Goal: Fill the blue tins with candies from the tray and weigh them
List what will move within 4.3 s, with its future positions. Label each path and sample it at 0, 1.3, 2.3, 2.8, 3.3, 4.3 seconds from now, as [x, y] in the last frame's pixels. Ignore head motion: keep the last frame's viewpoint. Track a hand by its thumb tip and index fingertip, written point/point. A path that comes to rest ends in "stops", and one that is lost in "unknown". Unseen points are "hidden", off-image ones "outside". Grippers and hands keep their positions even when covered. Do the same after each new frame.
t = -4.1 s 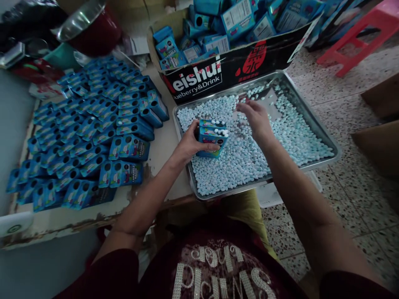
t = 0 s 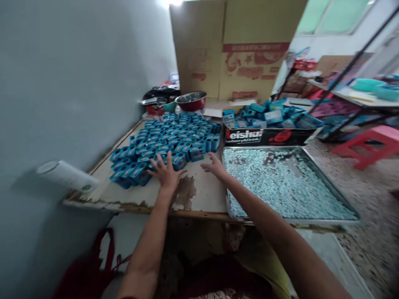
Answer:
left hand: [185, 168]/[171, 155] [225, 162]/[225, 155] unknown
right hand: [201, 164]/[205, 152] [298, 183]/[298, 181] [295, 194]/[295, 190] [295, 195]/[294, 192] [299, 178]/[301, 171] [276, 180]/[268, 179]

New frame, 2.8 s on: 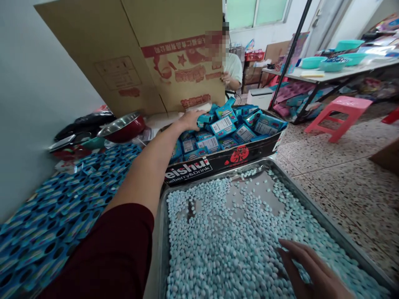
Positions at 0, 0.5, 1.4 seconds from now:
right hand: [283, 258]/[280, 244] [277, 245]/[279, 217] [234, 285]/[230, 255]

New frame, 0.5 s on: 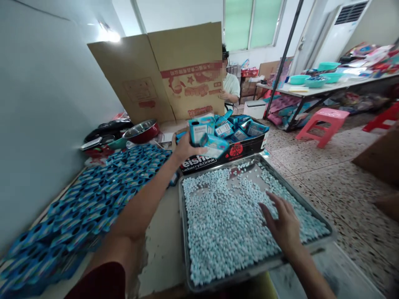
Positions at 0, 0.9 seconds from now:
right hand: [260, 201]/[263, 188] [233, 218]/[230, 211]

